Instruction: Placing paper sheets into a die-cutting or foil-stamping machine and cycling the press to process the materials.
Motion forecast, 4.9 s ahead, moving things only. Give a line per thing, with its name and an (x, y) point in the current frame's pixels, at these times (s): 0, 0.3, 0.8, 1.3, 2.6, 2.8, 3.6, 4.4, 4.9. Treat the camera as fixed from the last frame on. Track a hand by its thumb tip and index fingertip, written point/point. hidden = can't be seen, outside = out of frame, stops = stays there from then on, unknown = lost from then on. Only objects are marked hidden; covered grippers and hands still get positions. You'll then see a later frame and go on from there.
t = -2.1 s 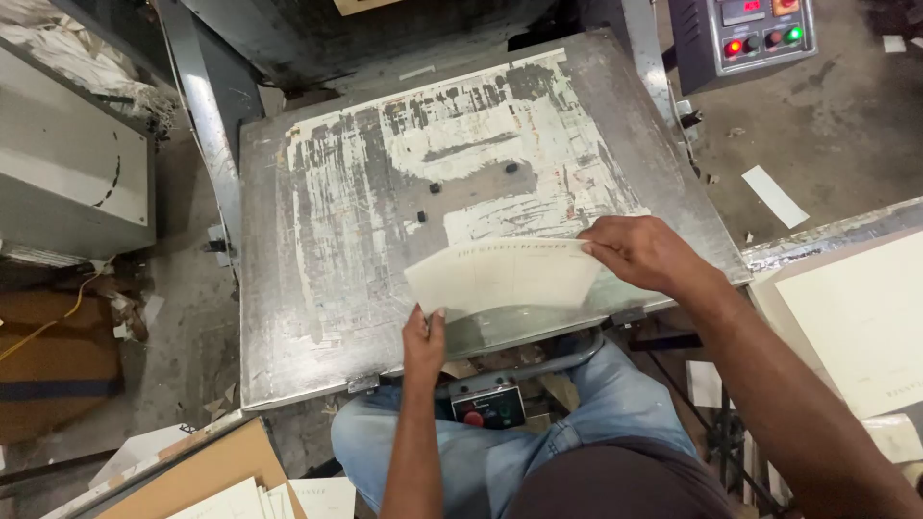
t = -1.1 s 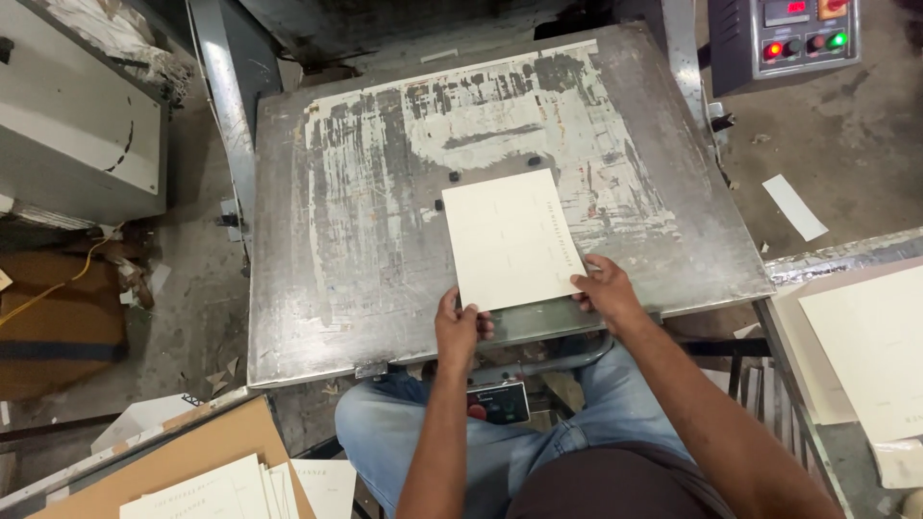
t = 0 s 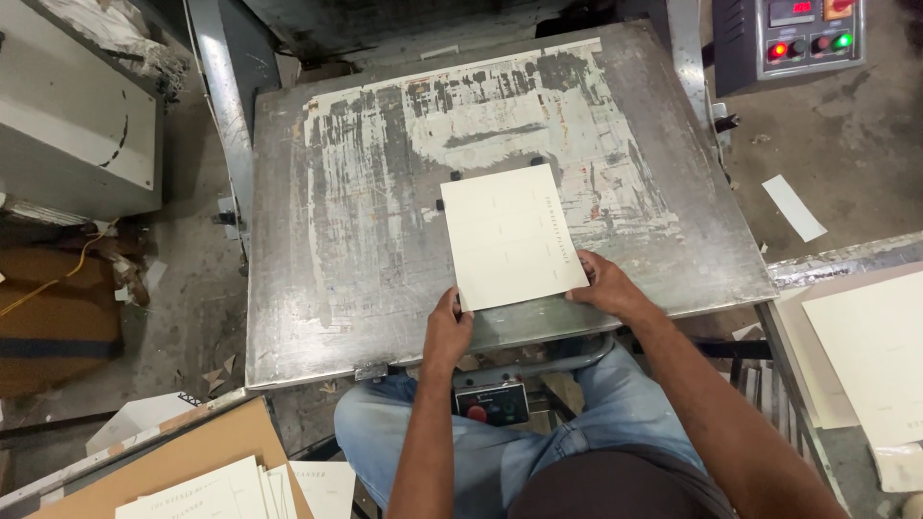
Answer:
cream printed paper sheet: (512, 238) (513, 238) (511, 238) (514, 237) (504, 234) (500, 209) hidden hidden (503, 229)
left hand: (469, 312)/(456, 286) (468, 313)/(458, 287) (466, 311)/(455, 289) (461, 322)/(455, 309) (521, 421)/(510, 398) (520, 414)/(520, 383) (525, 397)/(526, 384) (525, 394)/(526, 382) (530, 391)/(527, 378)
right hand: (567, 296)/(568, 255) (567, 295)/(567, 255) (566, 294)/(568, 255) (565, 292)/(564, 254) (551, 285)/(569, 256) (544, 245)/(567, 224) (588, 395)/(578, 374) (568, 401)/(558, 380) (560, 397)/(546, 372)

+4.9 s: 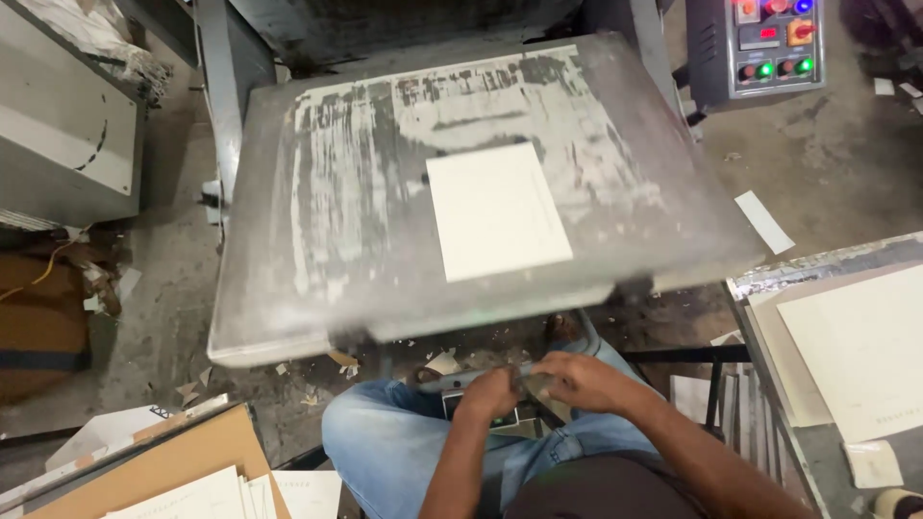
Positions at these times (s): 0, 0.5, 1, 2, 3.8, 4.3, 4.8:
cream printed paper sheet: (498, 211) (498, 211) (497, 237) (500, 241) (919, 329) (907, 339) (862, 336)
left hand: (515, 393)/(513, 380) (462, 344)/(457, 308) stops
right hand: (545, 397)/(532, 373) (587, 273)/(583, 277) (559, 260)/(561, 271) (558, 268)/(555, 270) (766, 348)/(799, 324) (797, 374)/(822, 345) (833, 362)/(844, 355)

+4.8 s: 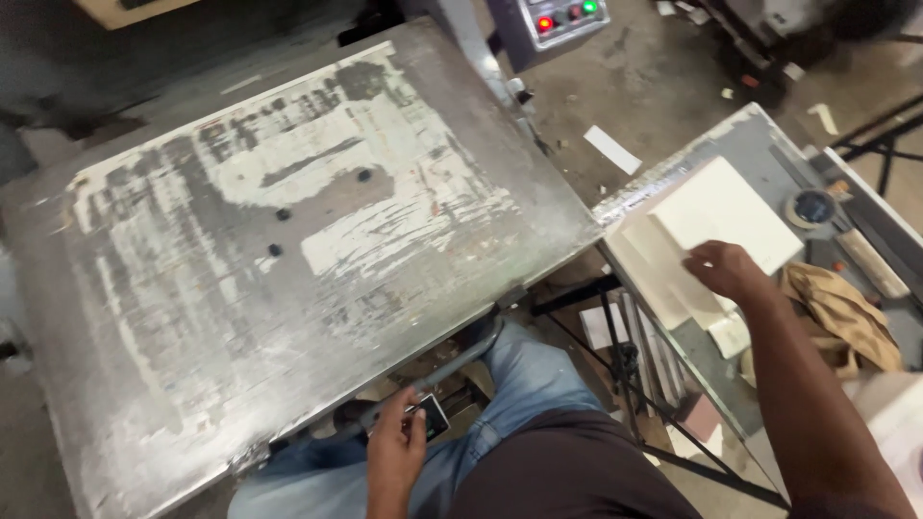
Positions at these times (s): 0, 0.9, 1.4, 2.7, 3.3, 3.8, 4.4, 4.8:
cream printed paper sheet: hidden (392, 322) (394, 291) (375, 290) (372, 281) (381, 258) (358, 263) (357, 262)
left hand: (419, 412)/(409, 389) (417, 375)/(434, 367) (386, 360)/(374, 351) (334, 344)/(333, 331) (300, 326)/(283, 305) (381, 334)/(376, 322) (354, 344)/(333, 323) (352, 348)/(333, 323)
right hand: (691, 264)/(697, 254) (480, 353)/(476, 320) (477, 275)/(467, 264) (459, 255)/(450, 236) (473, 232)/(465, 228) (466, 263)/(462, 263) (442, 293)/(436, 255) (443, 297)/(432, 256)

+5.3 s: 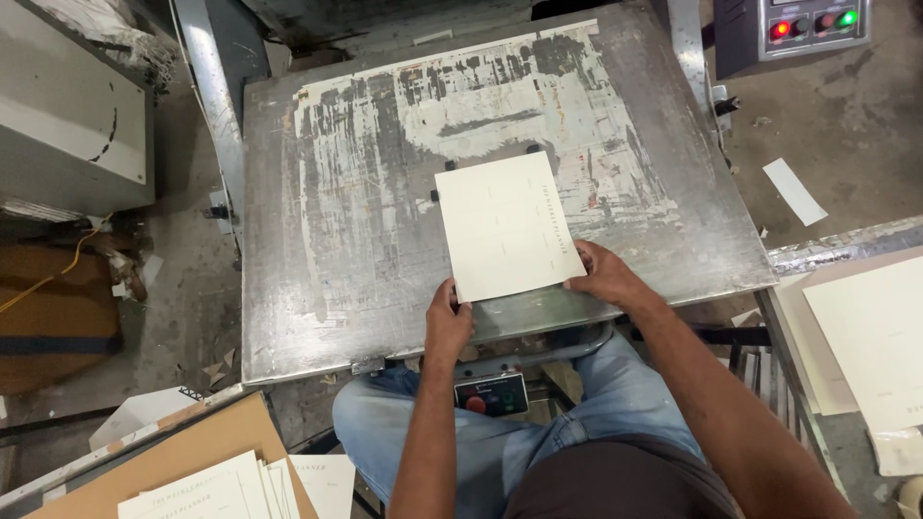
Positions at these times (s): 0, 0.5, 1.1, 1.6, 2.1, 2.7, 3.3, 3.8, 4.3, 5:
cream printed paper sheet: (509, 228) (505, 226) (505, 227) (506, 226) (498, 173) hidden hidden hidden (506, 228) (509, 222)
left hand: (467, 303)/(455, 277) (464, 334)/(463, 323) (525, 405)/(517, 373) (527, 409)/(518, 381) (523, 405)/(520, 380) (526, 385)/(526, 377) (524, 387)/(527, 376) (527, 386)/(528, 374) (482, 327)/(477, 297) (471, 330)/(465, 292)
right hand: (565, 285)/(564, 246) (561, 283)/(562, 245) (565, 285)/(569, 248) (555, 280)/(572, 249) (540, 214)/(571, 188) (590, 395)/(583, 374) (576, 398)/(565, 377) (570, 398)/(559, 374) (587, 300)/(582, 286) (576, 241)/(578, 248)

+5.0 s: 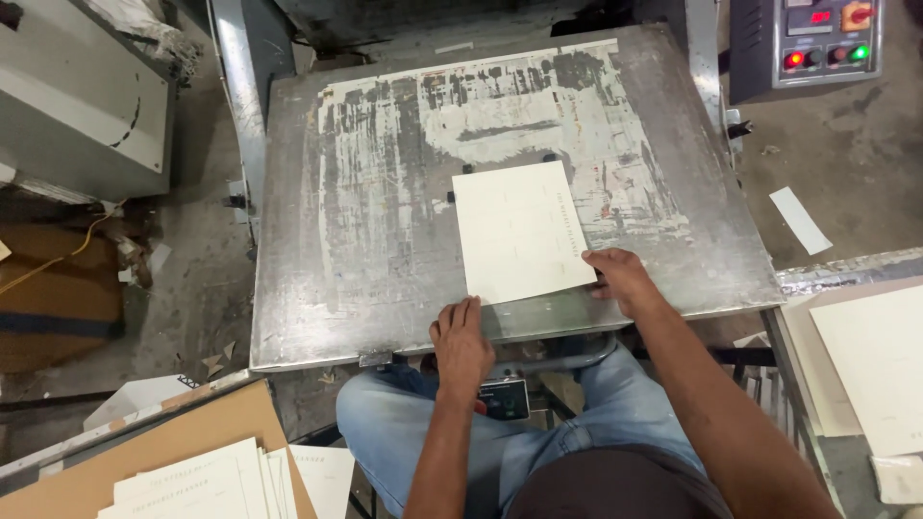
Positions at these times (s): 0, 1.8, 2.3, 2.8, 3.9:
cream printed paper sheet: (522, 232) outside outside (913, 349) (913, 349)
cream printed paper sheet: (185, 490) hidden hidden hidden (533, 294)
right hand: (586, 255)/(587, 262) (788, 331)/(816, 309) (824, 381)/(853, 353) (838, 382)/(857, 368) (596, 348)/(612, 317)

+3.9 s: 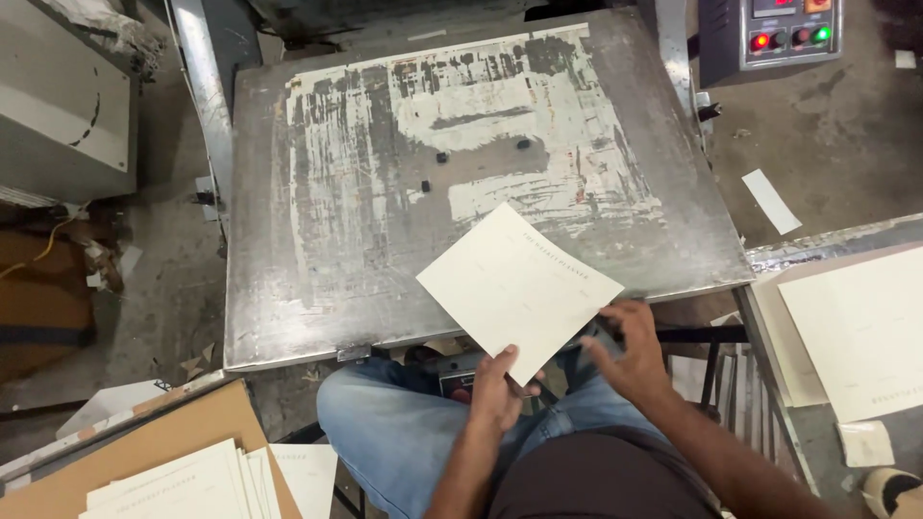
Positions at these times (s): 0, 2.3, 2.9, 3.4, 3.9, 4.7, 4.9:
cream printed paper sheet: (519, 290) (498, 275) (522, 243) (511, 241) (491, 229) (486, 224) (487, 222)
left hand: (511, 346)/(526, 343) (489, 271)/(488, 254) (436, 256)/(428, 231) (469, 314)/(470, 310) (451, 297)/(444, 282) (452, 305)/(437, 273) (452, 304)/(434, 273)

